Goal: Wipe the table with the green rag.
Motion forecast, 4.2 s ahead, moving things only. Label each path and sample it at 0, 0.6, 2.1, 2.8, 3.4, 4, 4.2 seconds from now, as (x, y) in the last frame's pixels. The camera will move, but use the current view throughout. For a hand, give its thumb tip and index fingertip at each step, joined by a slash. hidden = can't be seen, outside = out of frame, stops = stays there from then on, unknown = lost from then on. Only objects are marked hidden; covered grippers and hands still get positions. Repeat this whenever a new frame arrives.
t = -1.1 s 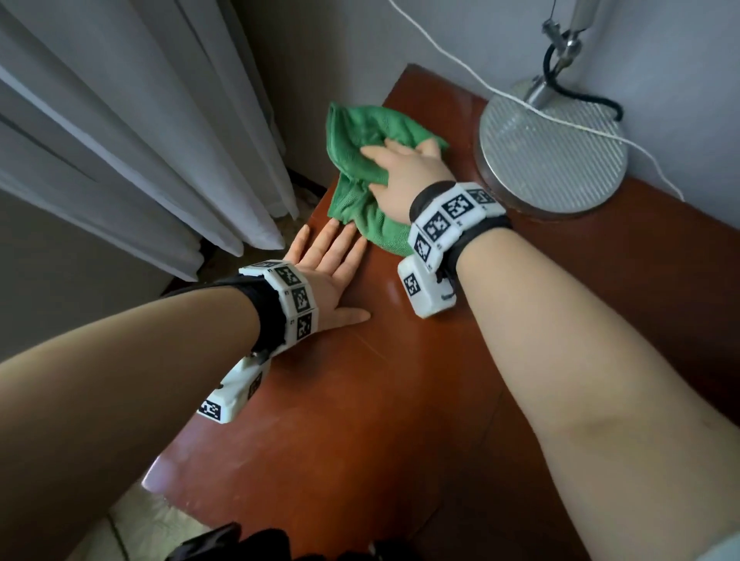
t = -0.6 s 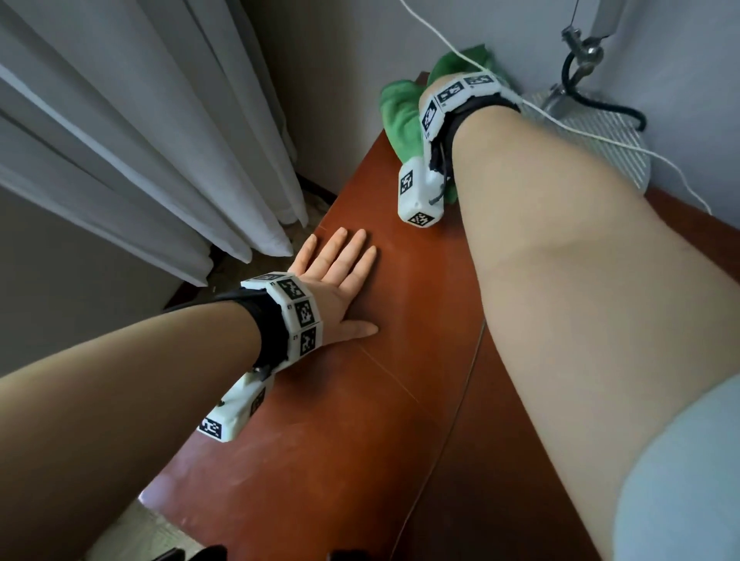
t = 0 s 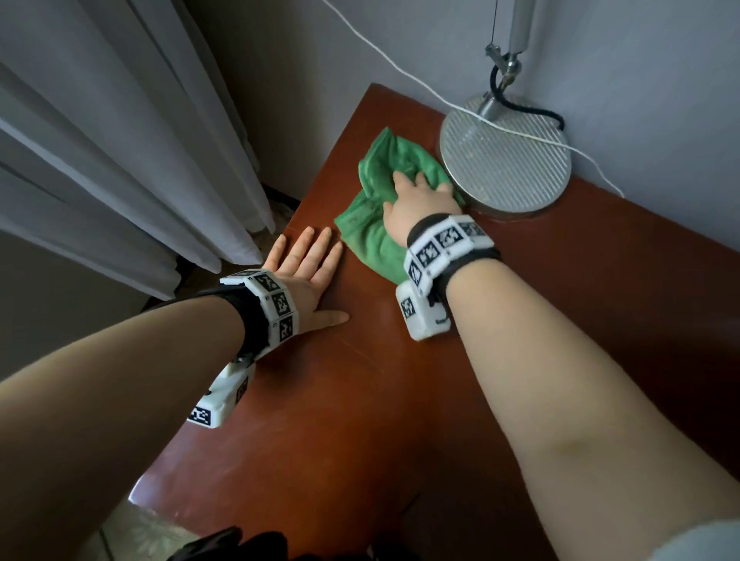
green rag: (387, 202) (516, 269) (302, 510) (414, 267) (317, 543) (567, 411) (393, 532)
left hand: (350, 313)/(341, 238) (351, 316)/(342, 242) (178, 538)/(187, 450) (254, 466)/(235, 379) (215, 489)/(215, 404) (331, 542)/(332, 468) outside/(266, 501)
right hand: (396, 202)/(399, 171) (516, 271)/(523, 241) (307, 530)/(289, 471) (408, 280)/(417, 238) (341, 539)/(292, 498) (563, 435)/(556, 381) (422, 553)/(369, 511)

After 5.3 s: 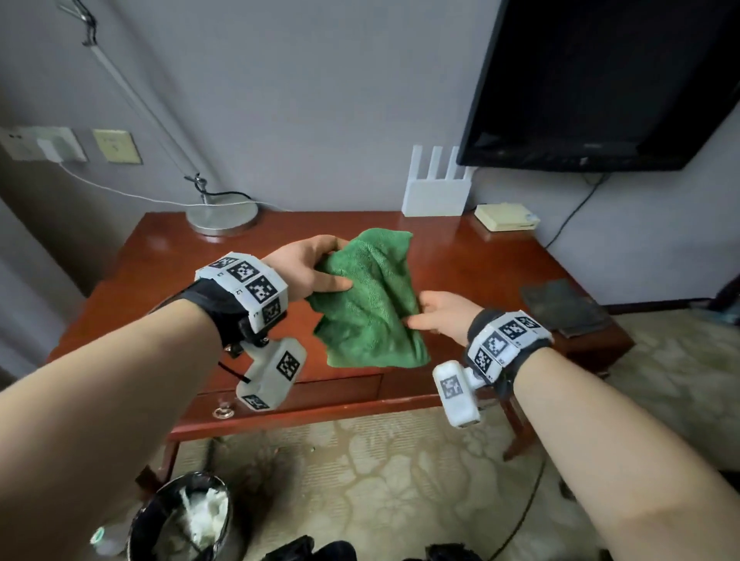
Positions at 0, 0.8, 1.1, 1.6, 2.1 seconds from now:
green rag: (370, 301) (516, 218) (532, 203) (540, 250) (538, 252)
left hand: (346, 286)/(356, 261) (498, 210)/(500, 195) (523, 195)/(515, 183) (530, 240)/(512, 233) (519, 238)/(503, 225)
right hand: (398, 322)/(397, 313) (538, 223)/(534, 213) (554, 208)/(552, 202) (561, 251)/(559, 249) (557, 246)/(556, 242)

